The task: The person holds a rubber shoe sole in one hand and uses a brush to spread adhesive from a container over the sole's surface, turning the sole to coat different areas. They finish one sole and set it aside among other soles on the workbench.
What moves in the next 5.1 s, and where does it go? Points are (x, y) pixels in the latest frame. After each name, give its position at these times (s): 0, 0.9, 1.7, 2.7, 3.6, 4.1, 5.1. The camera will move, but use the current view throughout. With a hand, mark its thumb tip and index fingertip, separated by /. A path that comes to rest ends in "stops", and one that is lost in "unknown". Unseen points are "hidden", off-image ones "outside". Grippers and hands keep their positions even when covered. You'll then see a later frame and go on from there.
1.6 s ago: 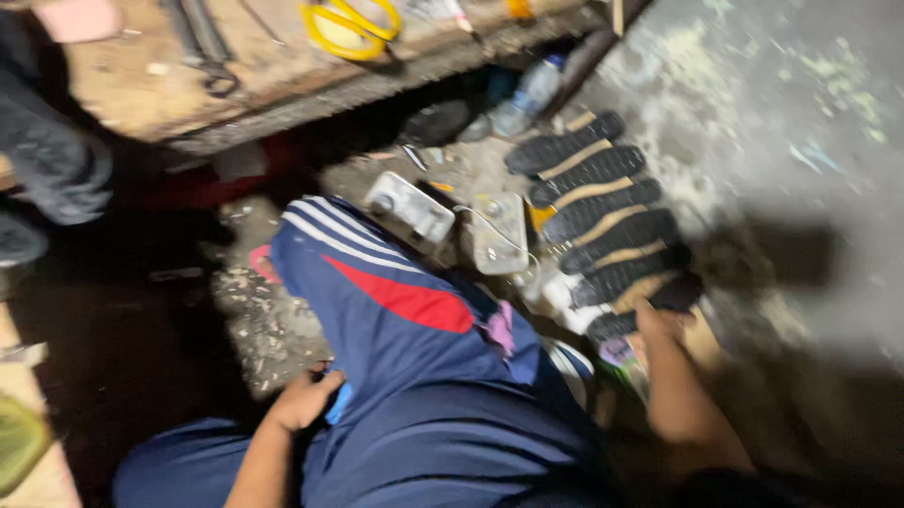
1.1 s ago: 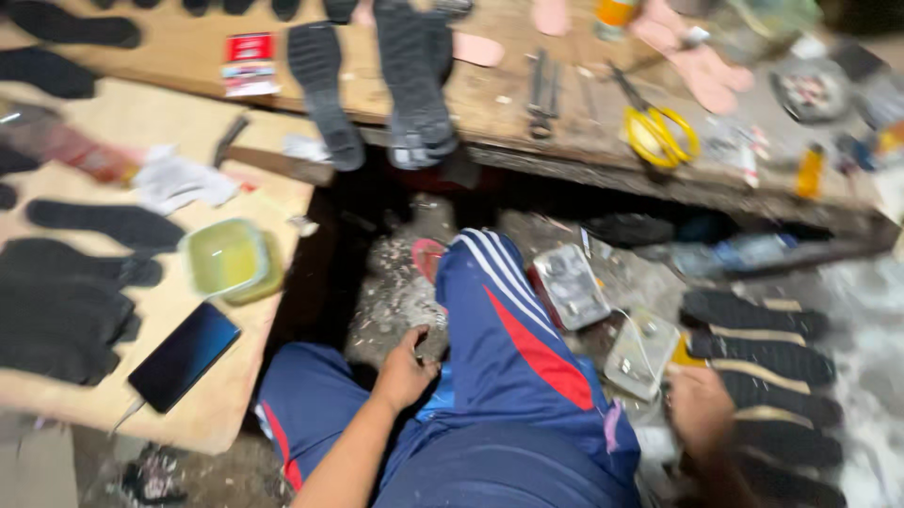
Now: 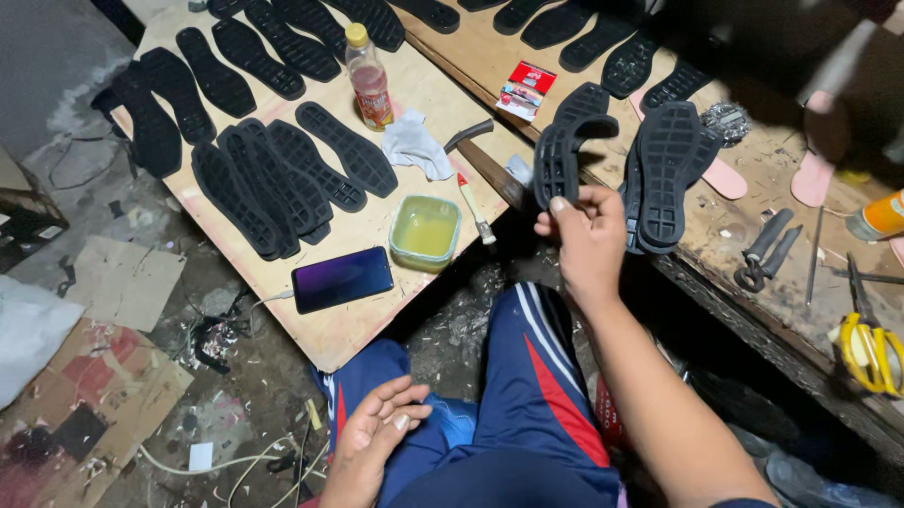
black rubber shoe sole: (559, 158) (388, 429) (371, 419) (395, 367) (402, 370) (402, 374) (393, 376)
cream brush with red tip: (476, 209) (473, 201) (450, 212) (529, 240) (514, 278) (514, 282) (507, 299)
left hand: (405, 414)/(412, 378) (353, 404)/(413, 363) (344, 416)/(386, 366) (388, 396)/(392, 292) (389, 423)/(405, 297) (394, 428)/(401, 303) (363, 406)/(400, 306)
right hand: (558, 192)/(572, 182) (458, 214)/(478, 187) (439, 223)/(442, 208) (522, 241)/(522, 232) (487, 280)/(493, 264) (494, 284)/(499, 270) (479, 310)/(481, 295)

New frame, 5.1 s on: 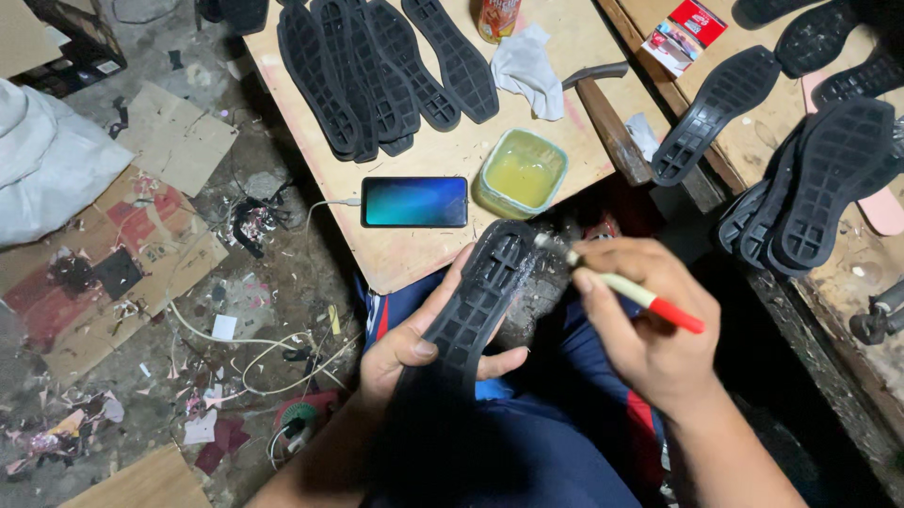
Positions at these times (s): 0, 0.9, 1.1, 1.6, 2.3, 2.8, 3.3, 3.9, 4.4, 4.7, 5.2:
black rubber shoe sole: (460, 325) (429, 320) (415, 314) (441, 306) (462, 301) (462, 281) (478, 275) (473, 249) (428, 250) (405, 264) (429, 264)
cream brush with red tip: (619, 284) (549, 165) (548, 163) (635, 219) (630, 268) (603, 317) (601, 314) (598, 373) (635, 267) (554, 165) (593, 163)
left hand: (430, 350)/(476, 250) (386, 340)/(440, 257) (367, 310)/(434, 254) (392, 348)/(461, 237) (408, 347)/(484, 236) (412, 288)/(486, 212) (423, 289)/(506, 227) (426, 252)/(504, 200) (376, 246)/(450, 186) (355, 273)/(433, 201) (375, 289)/(461, 206)
right hand: (579, 285)/(589, 271) (530, 176)/(539, 162) (537, 170)/(544, 158) (623, 218)/(618, 205) (595, 275)/(607, 258) (579, 334)/(585, 314) (579, 336)/(584, 317) (567, 367)/(568, 352) (614, 271)/(618, 247) (544, 178)/(552, 159) (577, 167)/(583, 154)

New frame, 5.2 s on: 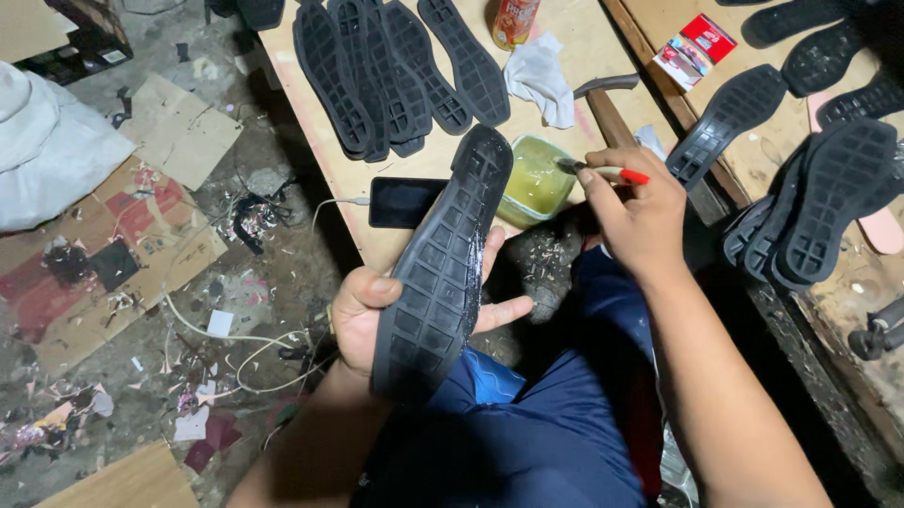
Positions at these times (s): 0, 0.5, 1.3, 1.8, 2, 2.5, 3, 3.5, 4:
black rubber shoe sole: (442, 264) (469, 269) (470, 232) (510, 229) (515, 231) (511, 225) (554, 270) (558, 263) (542, 242)
cream brush with red tip: (603, 172) (627, 190) (657, 277) (635, 357) (648, 371) (603, 396) (608, 357) (602, 348) (590, 386)
left hand: (389, 286)/(475, 208) (456, 307)/(481, 197) (428, 245)/(479, 163) (471, 258)/(513, 149) (478, 263)/(518, 149) (474, 243)/(510, 144) (493, 219)/(580, 197) (486, 200)/(579, 192) (461, 180)/(553, 168)
right hand: (588, 175)/(594, 163) (615, 188)/(614, 172) (645, 282)/(645, 258) (597, 355)/(610, 338) (603, 362)/(612, 348) (564, 395)/(570, 379) (580, 364)/(587, 334) (574, 354)/(577, 327) (566, 390)/(559, 366)

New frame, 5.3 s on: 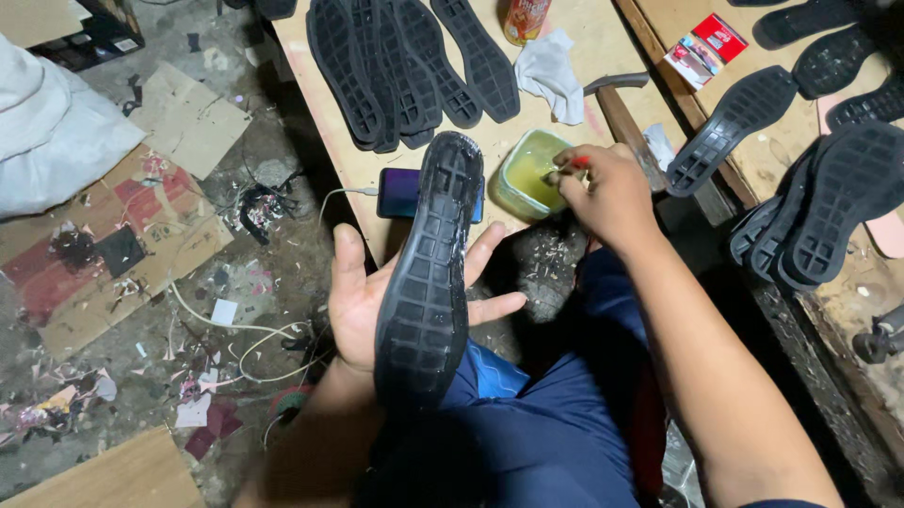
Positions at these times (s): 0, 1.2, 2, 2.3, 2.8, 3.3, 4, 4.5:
black rubber shoe sole: (429, 272) (522, 277) (516, 281) (515, 287) (522, 256) (478, 279) (445, 269) (501, 253)
cream brush with red tip: (568, 169) (622, 269) (604, 310) (649, 275) (547, 371) (647, 198) (591, 181) (628, 275)
left hand: (337, 225)/(468, 202) (456, 234)/(529, 185) (443, 227)/(543, 202) (433, 224)/(552, 209) (440, 184)/(535, 168) (403, 215)/(492, 184) (358, 225)/(461, 189) (429, 199)/(516, 167)
right hand: (558, 178)/(562, 159) (612, 261)/(619, 254) (580, 310)/(597, 295) (626, 278)/(648, 261) (530, 384)/(529, 367) (618, 206)/(627, 195) (584, 184)/(588, 172) (621, 277)/(620, 259)

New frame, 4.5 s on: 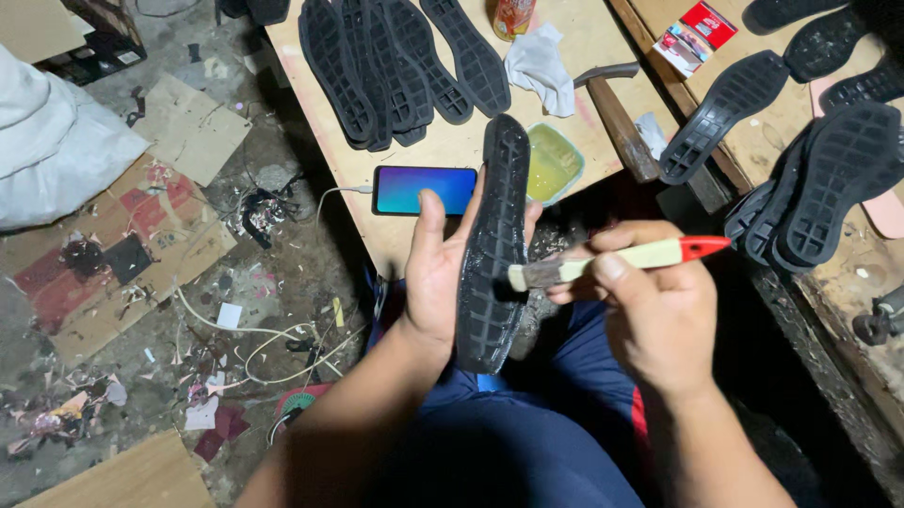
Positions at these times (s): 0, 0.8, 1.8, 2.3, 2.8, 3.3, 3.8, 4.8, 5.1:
black rubber shoe sole: (493, 244) (518, 250) (497, 216) (472, 217) (490, 282) (481, 304) (466, 312) (414, 307) (427, 317)
cream brush with red tip: (619, 261) (613, 288) (578, 385) (652, 411) (608, 278) (594, 275) (639, 242) (575, 159) (607, 201)
left hand: (420, 193)/(506, 160) (449, 194)/(537, 170) (415, 155)/(506, 130) (365, 188)/(477, 141) (415, 237)/(519, 215) (423, 262)/(518, 224) (402, 272)/(499, 235) (355, 268)/(436, 229) (370, 274)/(451, 236)
right hand: (611, 263)/(610, 246) (576, 294)/(582, 272) (552, 391)/(550, 375) (606, 417)/(607, 404) (578, 274)/(590, 249) (564, 270)/(570, 246) (601, 231)/(613, 215) (559, 172)/(569, 159) (594, 207)/(595, 193)

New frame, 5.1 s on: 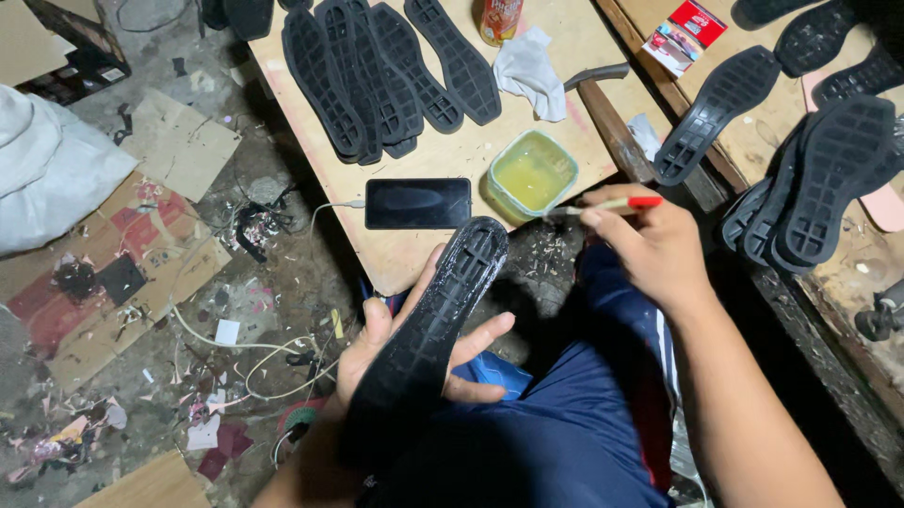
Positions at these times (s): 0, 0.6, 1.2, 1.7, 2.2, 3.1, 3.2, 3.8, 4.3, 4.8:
black rubber shoe sole: (427, 336) (450, 349) (446, 339) (446, 298) (432, 309) (453, 270) (461, 270) (469, 223) (411, 279) (395, 305)
cream brush with red tip: (603, 207) (607, 273) (624, 255) (563, 306) (594, 177) (612, 240) (595, 266) (551, 374) (571, 174) (570, 185)
left hand: (366, 296)/(447, 251) (395, 322)/(475, 263) (375, 301)/(477, 260) (361, 259)/(493, 259) (351, 268)/(455, 244) (369, 232)/(486, 222) (376, 228)/(493, 225) (375, 189)/(493, 183) (301, 266)/(430, 217) (299, 278)/(429, 245)
right hand: (591, 214)/(591, 199) (588, 284)/(595, 268) (600, 263)/(608, 244) (541, 322)/(547, 301) (579, 183)/(583, 166) (603, 246)/(613, 227) (584, 273)/(591, 251) (522, 382)/(528, 362) (563, 180)/(569, 164) (570, 188)/(571, 172)

